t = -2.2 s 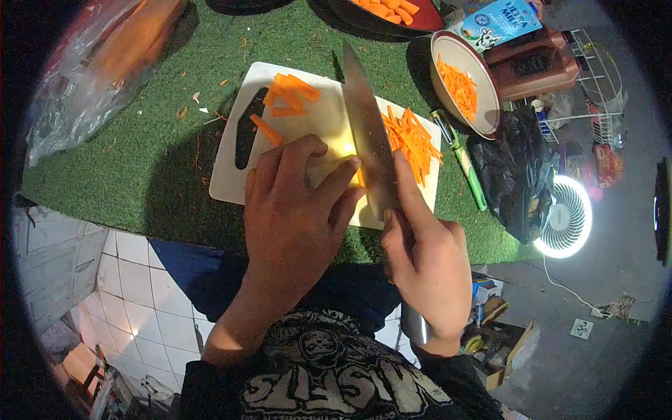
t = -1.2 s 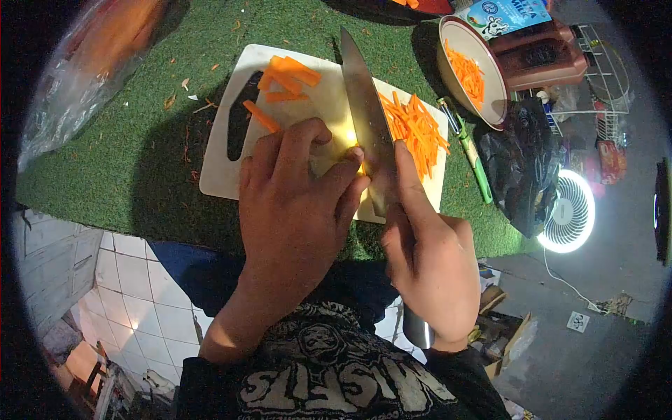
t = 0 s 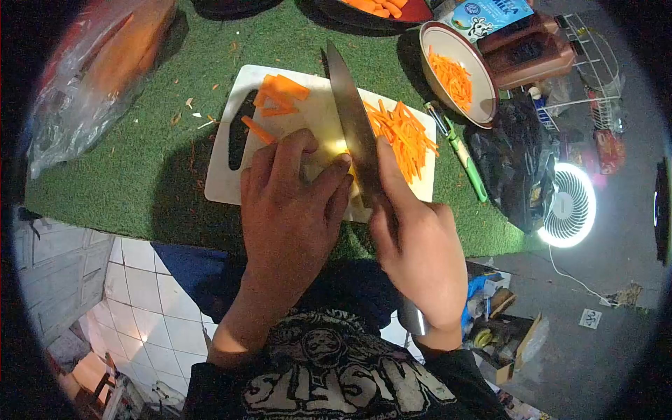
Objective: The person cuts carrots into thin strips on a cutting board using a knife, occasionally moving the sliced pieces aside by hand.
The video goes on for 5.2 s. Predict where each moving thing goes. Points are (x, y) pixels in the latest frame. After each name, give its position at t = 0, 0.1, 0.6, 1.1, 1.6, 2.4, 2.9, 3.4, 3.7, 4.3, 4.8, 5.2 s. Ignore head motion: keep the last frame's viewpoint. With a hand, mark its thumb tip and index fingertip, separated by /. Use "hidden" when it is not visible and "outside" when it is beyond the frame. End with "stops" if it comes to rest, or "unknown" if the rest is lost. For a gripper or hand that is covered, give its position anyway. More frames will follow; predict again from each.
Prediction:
large steel kitchen knife: (364, 160) (381, 169) (408, 162) (396, 205) (394, 189) (416, 236) (429, 237) (441, 238) (442, 238) (445, 234) (435, 221) (428, 225)
thin carrot slice: (291, 87) (291, 87) (291, 87) (291, 87) (291, 87) (291, 87) (292, 90) (301, 77) (294, 78) (364, 187) (356, 181) (344, 195)
left hand: (335, 188)/(338, 165) (338, 188)/(341, 164) (324, 178)/(329, 155) (388, 185)/(408, 159) (410, 138)/(411, 128) (267, 83)/(279, 65) (286, 94)/(293, 81) (293, 82)/(292, 72) (285, 82)/(295, 70) (341, 197)/(369, 175) (330, 194)/(359, 176) (322, 202)/(343, 190)
right hand: (378, 207)/(379, 140) (394, 220)/(396, 151) (414, 211)/(424, 152) (402, 252)/(397, 216) (398, 248)/(395, 211) (446, 276)/(435, 233) unknown

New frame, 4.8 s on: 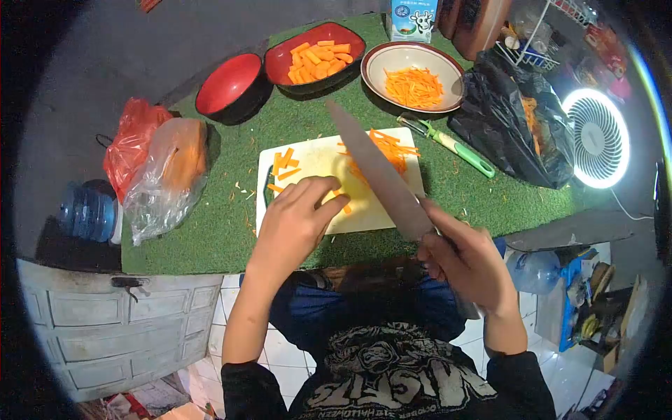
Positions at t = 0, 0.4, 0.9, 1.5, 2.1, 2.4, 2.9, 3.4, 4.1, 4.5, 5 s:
large steel kitchen knife: (406, 210) (412, 216) (380, 216) (350, 195) (346, 192) (344, 187) (345, 186) (346, 188) (349, 186) (348, 192) (333, 176)
left hand: (329, 216)/(342, 197) (325, 222)/(333, 210) (335, 222)/(329, 203) (346, 225)/(331, 197) stops
right hand: (427, 238)/(415, 199) (432, 251)/(422, 205) (398, 253)/(391, 203) (378, 243)/(356, 178) (383, 247)/(353, 180) (376, 235)/(348, 176) (377, 226)/(349, 170) (378, 233)/(351, 178) (374, 223)/(352, 169) (377, 230)/(347, 174) (356, 206)/(330, 154)

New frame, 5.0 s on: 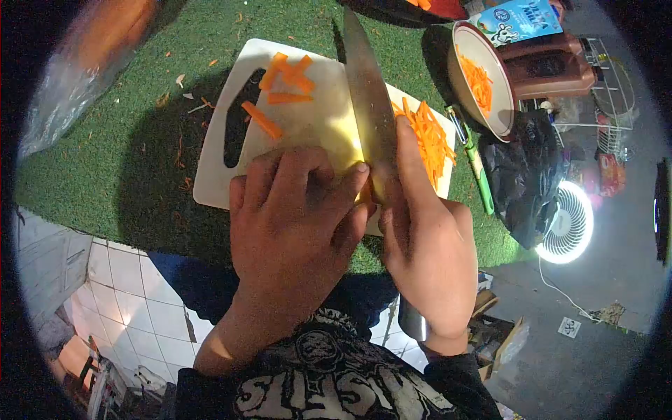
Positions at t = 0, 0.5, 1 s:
large steel kitchen knife: (381, 147) (389, 174) (375, 150)
right hand: (391, 206)/(402, 117) (399, 238)/(413, 150) (385, 213)/(397, 135)

